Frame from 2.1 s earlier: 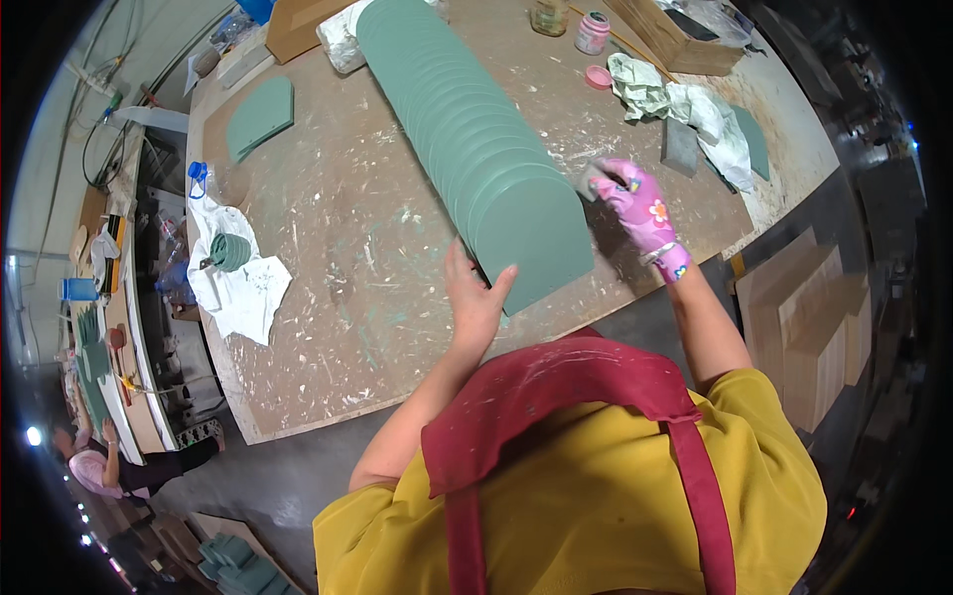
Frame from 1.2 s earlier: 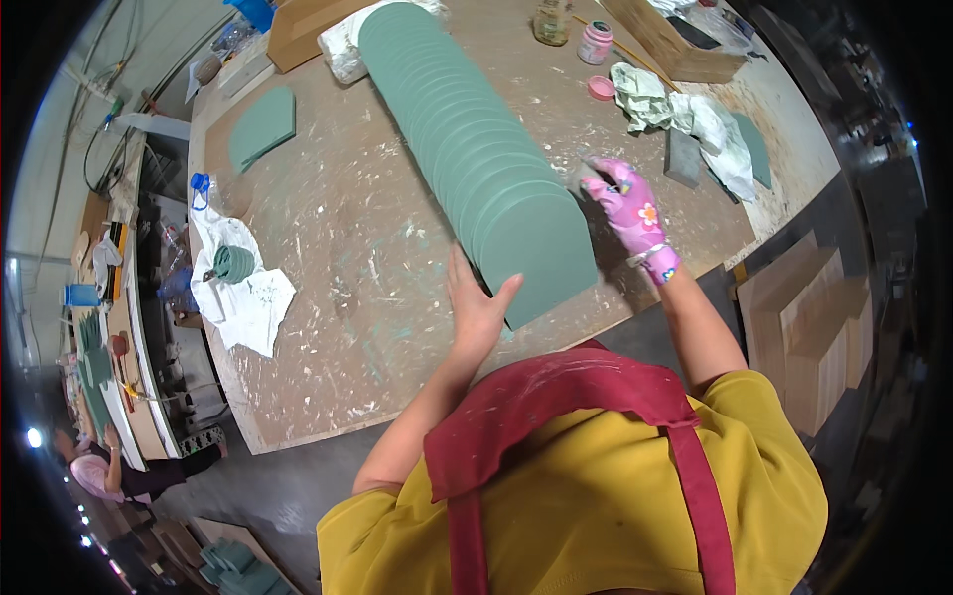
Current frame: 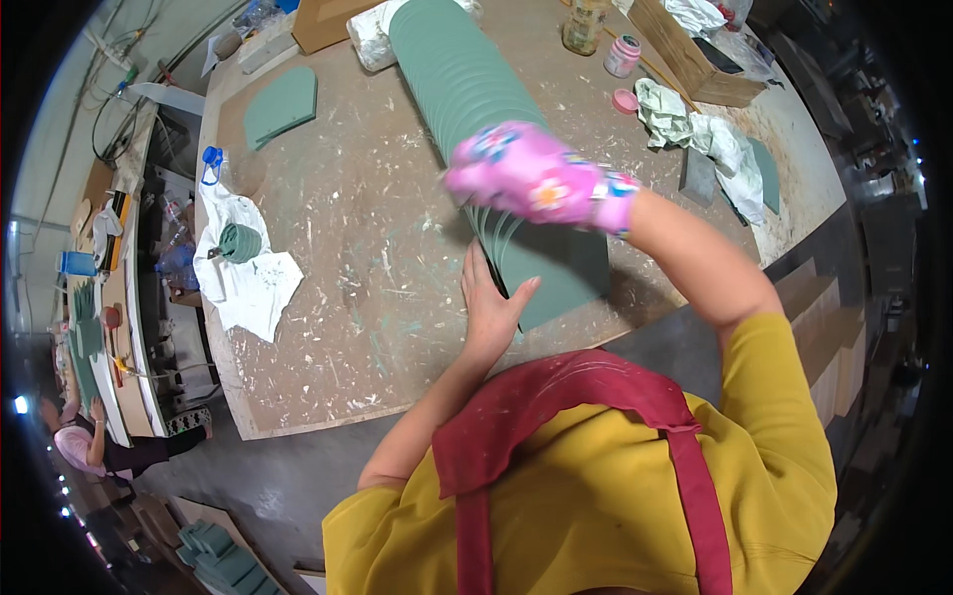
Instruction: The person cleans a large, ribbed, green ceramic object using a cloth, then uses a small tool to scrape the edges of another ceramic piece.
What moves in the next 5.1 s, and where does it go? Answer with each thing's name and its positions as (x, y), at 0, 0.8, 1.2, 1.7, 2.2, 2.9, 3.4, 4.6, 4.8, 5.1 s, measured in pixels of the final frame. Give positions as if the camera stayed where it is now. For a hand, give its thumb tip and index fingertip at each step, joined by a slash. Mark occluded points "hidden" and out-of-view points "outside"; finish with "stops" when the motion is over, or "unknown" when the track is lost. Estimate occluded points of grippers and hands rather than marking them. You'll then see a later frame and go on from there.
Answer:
small grey-green sanding sponge: hidden (546, 140) (568, 152) (589, 164) (537, 116) (577, 139) hidden (562, 130) (531, 108) (547, 118)
left hand: (534, 280)/(478, 236) (533, 283)/(474, 241) (535, 284)/(478, 242) (531, 283)/(475, 242) (530, 267)/(457, 222) stops
right hand: (480, 206)/(461, 194) (562, 150)/(548, 127) (461, 168)/(452, 163) (594, 166)/(593, 149) (551, 117)/(547, 94) (579, 141)/(582, 115) (458, 135)/(440, 134) (576, 124)/(566, 118) (541, 101)/(539, 82) (448, 189)/(438, 186)

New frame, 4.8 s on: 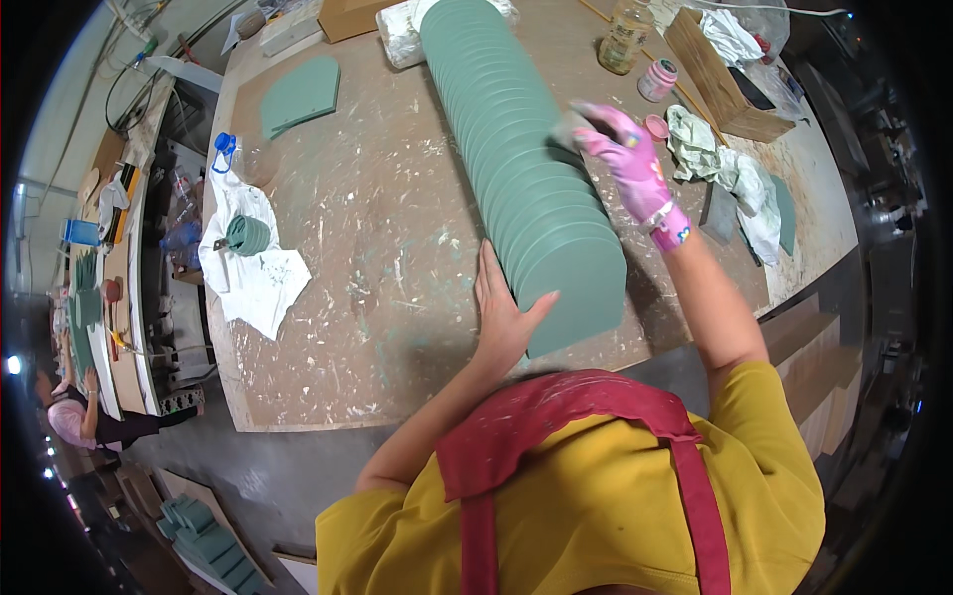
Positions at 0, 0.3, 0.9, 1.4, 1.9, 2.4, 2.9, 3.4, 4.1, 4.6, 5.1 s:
small grey-green sanding sponge: (567, 131) (582, 143) (608, 165) (563, 162) (506, 161) (615, 194) (623, 194) (638, 242) (548, 211) (600, 184) (621, 208)
right hand: (579, 126)/(578, 105) (473, 206)/(463, 202) (609, 169)/(609, 146) (499, 211)/(468, 200) (532, 179)/(498, 153) (614, 196)/(623, 176) (618, 198)/(625, 176) (633, 251)/(640, 220) (550, 233)/(555, 195) (592, 196)/(603, 178) (618, 216)/(635, 195)

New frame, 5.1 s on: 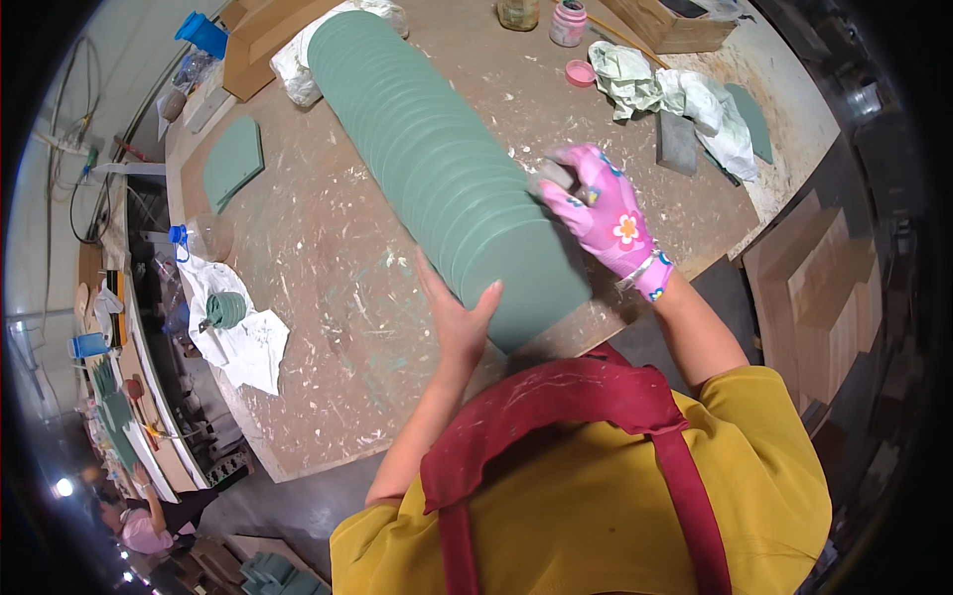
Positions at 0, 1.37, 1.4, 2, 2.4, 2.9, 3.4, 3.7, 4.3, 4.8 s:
small grey-green sanding sponge: (549, 177) hidden hidden (492, 108) (460, 107) (416, 109) (456, 94) (477, 87) (452, 80) (430, 75)
right hand: (548, 188)/(562, 158) (393, 200)/(378, 196) (392, 190)/(375, 187) (487, 111)/(496, 90) (399, 195)/(367, 196) (443, 122)/(411, 93) (376, 149)/(369, 143) (471, 92)/(479, 70) (386, 168)/(349, 165) (432, 76)/(431, 53)

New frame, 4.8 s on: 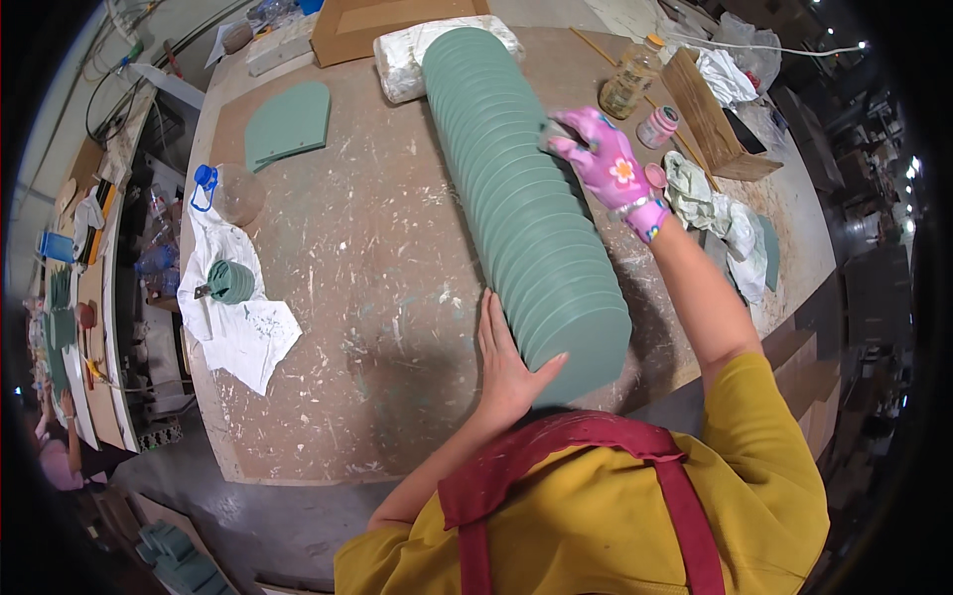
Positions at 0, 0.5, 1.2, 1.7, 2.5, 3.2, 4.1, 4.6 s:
small grey-green sanding sponge: (551, 134) (552, 130) (554, 124) (554, 125) (553, 127) (547, 111) (569, 136) (474, 105)
right hand: (555, 137)/(558, 114) (442, 209)/(432, 202) (565, 135)/(562, 108) (461, 180)/(445, 175) (557, 131)/(562, 112) (545, 122)/(547, 102) (563, 136)/(571, 115) (489, 124)/(474, 99)

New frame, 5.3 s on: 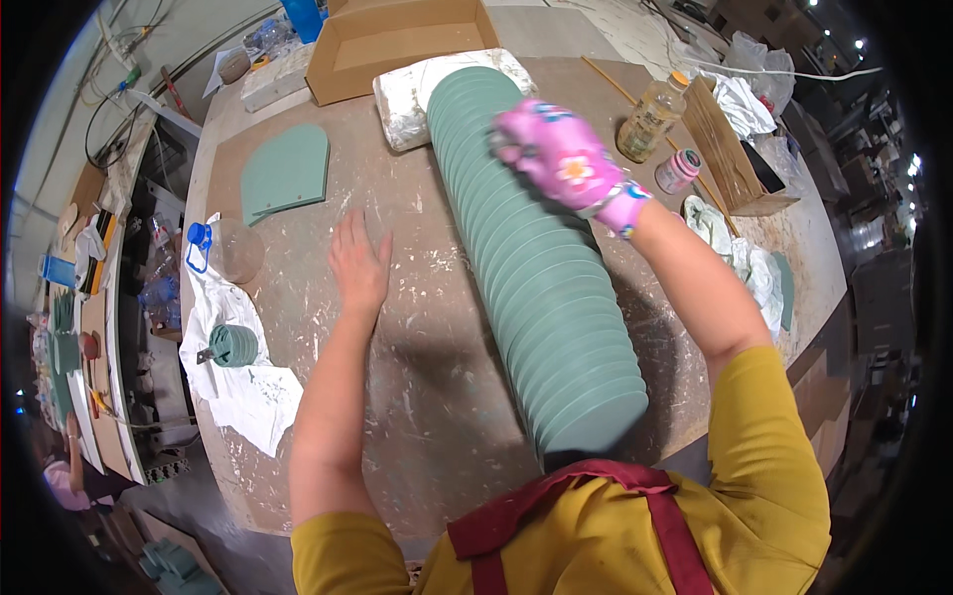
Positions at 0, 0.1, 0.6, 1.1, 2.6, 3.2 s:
small grey-green sanding sponge: (500, 138) (560, 142) (535, 142) (504, 143) hidden (544, 113)
right hand: (510, 156)/(503, 133) (560, 146)/(562, 122) (484, 176)/(474, 157) (508, 157)/(503, 138) (437, 162)/(432, 158) (545, 127)/(548, 106)

